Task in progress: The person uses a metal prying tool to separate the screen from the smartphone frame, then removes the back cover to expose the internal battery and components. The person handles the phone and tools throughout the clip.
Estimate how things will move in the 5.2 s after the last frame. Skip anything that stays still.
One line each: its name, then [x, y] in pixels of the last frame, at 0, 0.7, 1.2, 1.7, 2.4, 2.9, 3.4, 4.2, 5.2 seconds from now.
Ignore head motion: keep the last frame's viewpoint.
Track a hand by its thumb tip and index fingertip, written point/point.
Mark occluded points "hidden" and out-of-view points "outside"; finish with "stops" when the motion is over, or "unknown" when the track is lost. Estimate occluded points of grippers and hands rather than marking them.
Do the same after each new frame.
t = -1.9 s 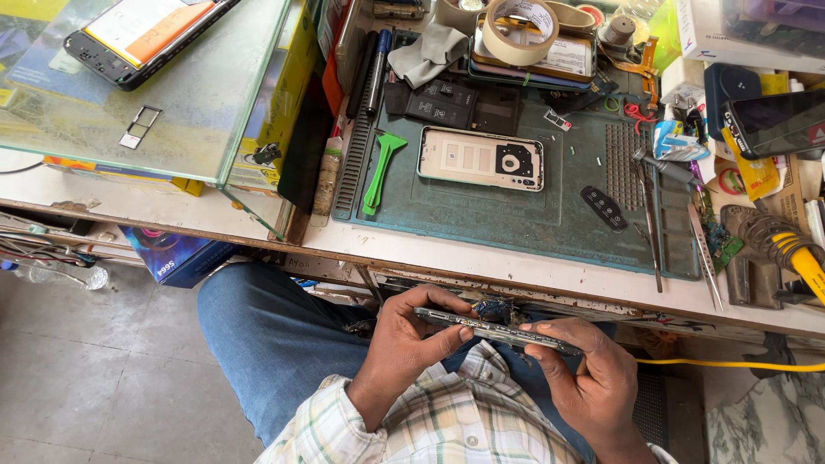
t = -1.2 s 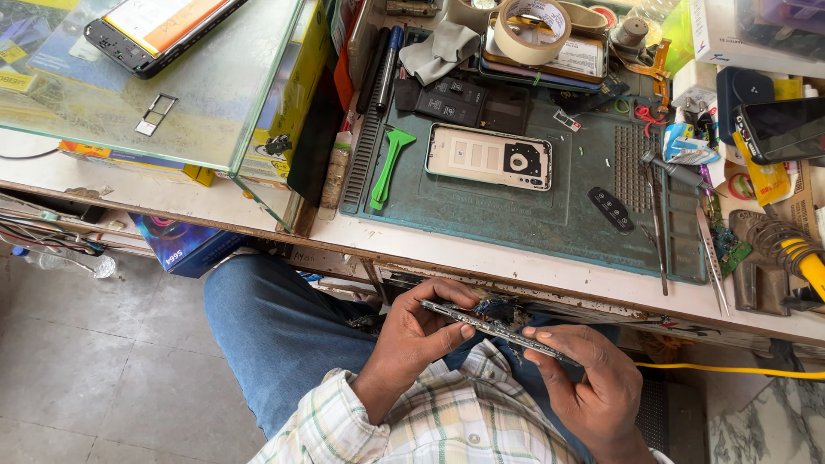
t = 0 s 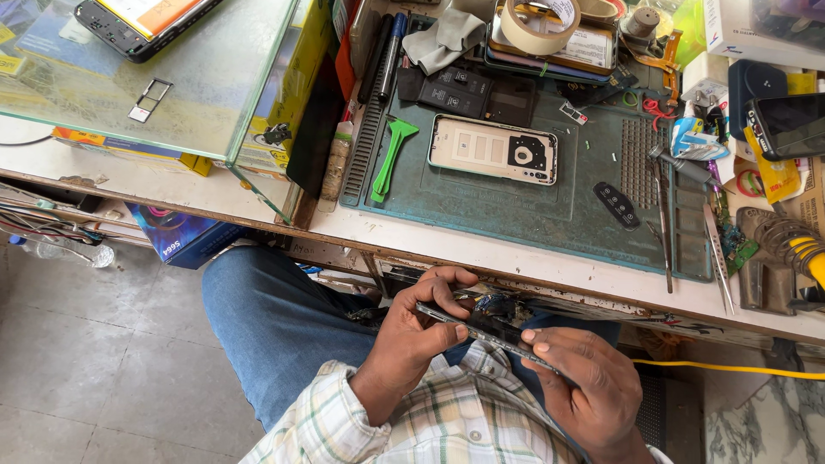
black smartphone body with exposed battery: [494, 335] [499, 335] [500, 339] [495, 337] [485, 338] [457, 351] [450, 348] [446, 333] [421, 350]
left hand: [463, 335]/[455, 320] [488, 352]/[471, 302] [483, 339]/[459, 316] [465, 317]/[459, 316] [458, 321]/[446, 320] [438, 326]/[419, 329] [431, 324]/[415, 327] [403, 308]/[436, 297] [415, 350]/[441, 288]
right hand: [524, 359]/[543, 343] [535, 360]/[561, 345] [535, 357]/[559, 340] [531, 345]/[539, 323] [516, 345]/[521, 321] [496, 357]/[491, 331] [481, 355]/[474, 338] [493, 353]/[481, 332] [537, 186]/[558, 96]

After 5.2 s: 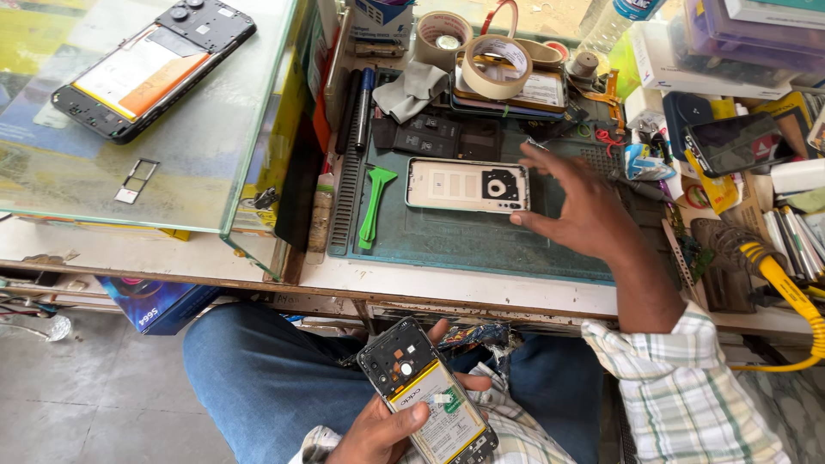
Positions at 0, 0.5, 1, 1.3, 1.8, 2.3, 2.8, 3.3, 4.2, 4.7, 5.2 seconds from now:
black smartphone body with exposed battery: [427, 397] [400, 379] [406, 371] [421, 371] [430, 385] [432, 391] [408, 401] [420, 371] stops
white and mint phone back cover: [467, 186] [555, 195] [605, 291] [529, 373] [481, 381] [455, 385] [422, 375] [461, 342] [431, 365] [422, 371] [418, 375]
left hand: [423, 399]/[438, 330] [404, 371]/[412, 317] [386, 341]/[430, 319] [397, 339]/[435, 316] [407, 358]/[444, 341] [402, 356]/[450, 358] [364, 350]/[430, 327] [371, 343]/[430, 315] [355, 360]/[430, 306] [323, 376]/[407, 302] [332, 380]/[416, 305]
right hand: [516, 224]/[527, 143] [608, 217]/[645, 140] [692, 254]/[642, 189] [547, 318]/[501, 271] [470, 319]/[448, 287] [423, 338]/[422, 294] [417, 413]/[436, 327] [482, 408]/[475, 336] [443, 436]/[454, 357] [439, 443]/[449, 373] [436, 443]/[443, 383]

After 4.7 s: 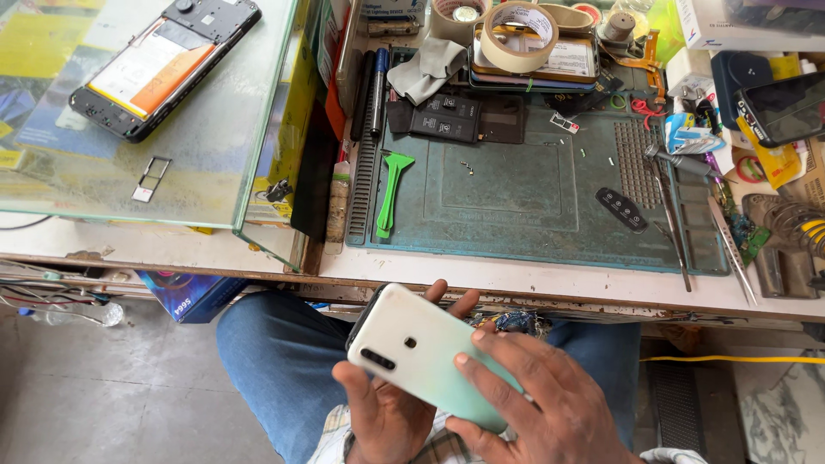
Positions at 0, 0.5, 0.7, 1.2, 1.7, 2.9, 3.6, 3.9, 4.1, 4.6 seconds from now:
black smartphone body with exposed battery: [432, 360] [431, 361] [431, 361] [430, 366] [429, 367] [431, 364] [449, 378] [458, 380] stops
white and mint phone back cover: [436, 358] [433, 361] [433, 361] [431, 365] [430, 365] [431, 368] [450, 384] [457, 386] stops
left hand: [332, 366]/[419, 289] [340, 371]/[429, 291] [354, 363]/[416, 290] [418, 362]/[431, 297] [420, 365]/[431, 297] [413, 359]/[428, 302] [404, 357]/[389, 312] [399, 353]/[403, 318] [393, 353]/[404, 322] [391, 352]/[409, 326]
right hand: [454, 431]/[463, 361] [452, 431]/[457, 371] [451, 428]/[456, 369] [448, 429]/[453, 372] [448, 430]/[453, 376] [455, 432]/[455, 381] [506, 412]/[498, 394] [507, 414]/[503, 397] [516, 426]/[505, 397] [527, 438]/[511, 402]

